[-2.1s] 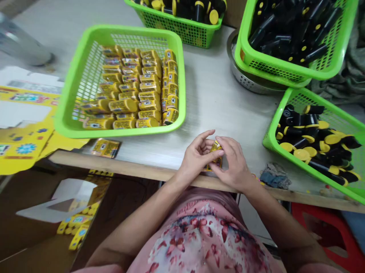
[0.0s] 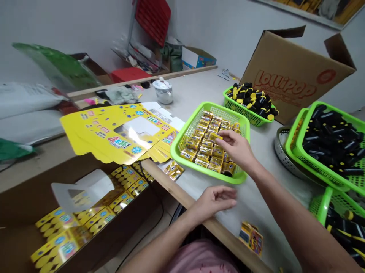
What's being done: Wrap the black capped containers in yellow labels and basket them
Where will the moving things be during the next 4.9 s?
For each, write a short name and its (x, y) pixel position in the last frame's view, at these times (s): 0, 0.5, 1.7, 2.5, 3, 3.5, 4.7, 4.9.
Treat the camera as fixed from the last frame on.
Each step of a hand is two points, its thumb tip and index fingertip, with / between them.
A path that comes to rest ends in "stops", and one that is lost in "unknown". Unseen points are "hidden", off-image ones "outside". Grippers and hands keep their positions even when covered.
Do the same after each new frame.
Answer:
container wrapped in yellow label: (216, 138) (196, 136) stops
black container with yellow cap: hidden hidden hidden hidden (342, 245) (318, 226) (272, 212) (267, 215)
yellow printed label sleeve: hidden hidden (254, 232) (266, 229) (264, 218) (263, 229) (261, 217) (262, 218)
left hand: (240, 205)/(238, 194) (238, 199)/(237, 195) (248, 206)/(243, 200) (283, 237)/(272, 235) (277, 224)/(263, 219) (275, 231)/(266, 229) (275, 224)/(264, 212) (275, 221)/(267, 213)
right hand: (216, 139)/(216, 135) (225, 146)/(222, 144) (265, 245)/(254, 230) (275, 226)/(270, 226) (347, 254)/(330, 232) (332, 233)/(324, 221) (274, 219)/(277, 211) (278, 221)/(273, 215)

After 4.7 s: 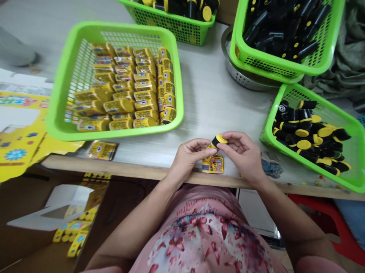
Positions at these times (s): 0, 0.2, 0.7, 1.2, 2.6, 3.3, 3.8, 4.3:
black container with yellow cap: (218, 142) (213, 147) (211, 149) (214, 149) (115, 85) (116, 94) stops
yellow printed label sleeve: (210, 151) (211, 151) (210, 150) (214, 151) (115, 86) (115, 94) stops
yellow printed label sleeve: hidden hidden hidden hidden hidden hidden (211, 163) (222, 154)
left hand: (217, 152)/(212, 145) (217, 149)/(215, 144) (221, 154)/(212, 146) (213, 142)/(220, 150) (168, 153)/(180, 145) (173, 145)/(177, 142) (204, 158)/(201, 155) (224, 154)/(218, 157)
right hand: (217, 147)/(223, 139) (221, 148)/(218, 144) (215, 147)/(219, 137) (213, 157)/(218, 133) (119, 89)/(113, 80) (202, 144)/(198, 145) (220, 167)/(213, 162) (262, 147)/(257, 138)

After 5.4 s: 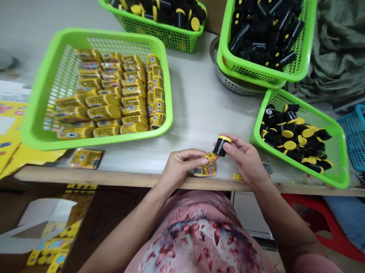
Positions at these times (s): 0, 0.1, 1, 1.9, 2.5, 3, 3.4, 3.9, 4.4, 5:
black container with yellow cap: (222, 146) (220, 145) (205, 149) (206, 151) (201, 154) (201, 155) (205, 154) (205, 156) (201, 156) (204, 151)
yellow printed label sleeve: (210, 159) (209, 158) (202, 155) (205, 153) (201, 156) (200, 156) (204, 156) (204, 158) (201, 158) (204, 155)
left hand: (210, 161)/(207, 157) (209, 160)/(207, 156) (206, 153)/(205, 149) (205, 149)/(208, 149) (208, 154)/(203, 148) (208, 154)/(205, 153) (204, 148)/(211, 154) (207, 152)/(212, 155) (208, 156)/(204, 150) (206, 153)/(205, 149)
right hand: (222, 146)/(219, 137) (222, 146)/(220, 138) (211, 153)/(209, 146) (205, 160)/(208, 138) (205, 164)/(199, 146) (204, 163)/(200, 144) (206, 162)/(212, 140) (205, 161)/(204, 145) (203, 162)/(199, 147) (207, 159)/(203, 140)

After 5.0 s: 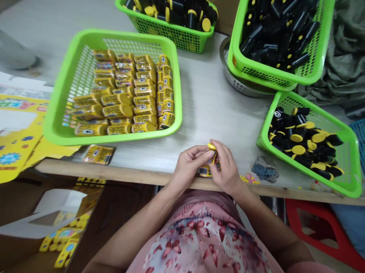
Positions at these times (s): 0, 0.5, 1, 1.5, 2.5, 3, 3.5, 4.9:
black container with yellow cap: (212, 152) (211, 149) (214, 153) (210, 152) (210, 157) (211, 158) (210, 154) (179, 135)
yellow printed label sleeve: (212, 156) (211, 153) (212, 155) (209, 154) (210, 158) (211, 159) (210, 155) (169, 135)
left hand: (215, 154)/(213, 150) (216, 151)/(214, 150) (217, 157)/(213, 149) (213, 151)/(209, 145) (215, 153)/(212, 155) (212, 152)/(214, 153) (214, 154)/(210, 146) (166, 159)/(179, 141)
right hand: (214, 160)/(212, 141) (214, 157)/(213, 136) (221, 150)/(215, 146) (203, 165)/(212, 140) (212, 164)/(212, 146) (212, 165)/(214, 147) (211, 161)/(212, 144) (181, 141)/(168, 129)

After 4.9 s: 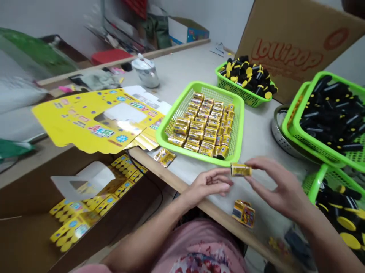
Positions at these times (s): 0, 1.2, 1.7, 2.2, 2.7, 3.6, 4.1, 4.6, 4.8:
black container with yellow cap: (241, 170) hidden (187, 111) stops
black container with yellow cap: hidden hidden hidden hidden hidden (360, 207) (281, 203) (270, 202) (267, 198)
yellow printed label sleeve: hidden hidden hidden (249, 209) (260, 210) (262, 211) (261, 210) (256, 206) (254, 202)
right hand: (248, 178)/(244, 166) (313, 248)/(310, 239) (314, 255)/(319, 250) (257, 220)/(249, 210) (333, 203)/(331, 196) (364, 215)/(357, 203) (289, 208)/(282, 196) (275, 204)/(269, 194) (274, 202)/(268, 192)

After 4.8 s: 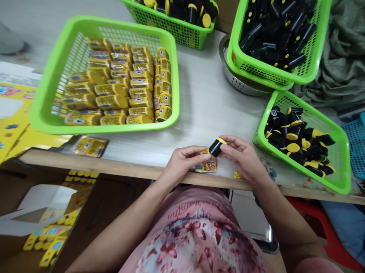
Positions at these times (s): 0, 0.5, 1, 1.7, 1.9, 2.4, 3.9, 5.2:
black container with yellow cap: (217, 146) (209, 144) (211, 146) (209, 144) (205, 151) (205, 152) (182, 152) (117, 83)
yellow printed label sleeve: (206, 155) (198, 153) (198, 154) (201, 150) (202, 154) (203, 154) (181, 153) (116, 83)
left hand: (212, 156)/(211, 151) (210, 154)/(205, 152) (211, 157)/(206, 152) (210, 152)/(206, 147) (209, 151)/(208, 148) (213, 156)/(206, 149) (194, 161)/(193, 135) (163, 154)/(177, 149)
right hand: (221, 147)/(219, 140) (212, 145)/(213, 141) (213, 148)/(217, 142) (212, 148)/(212, 142) (216, 149)/(209, 146) (209, 151)/(210, 144) (205, 160)/(179, 153) (110, 91)/(112, 89)

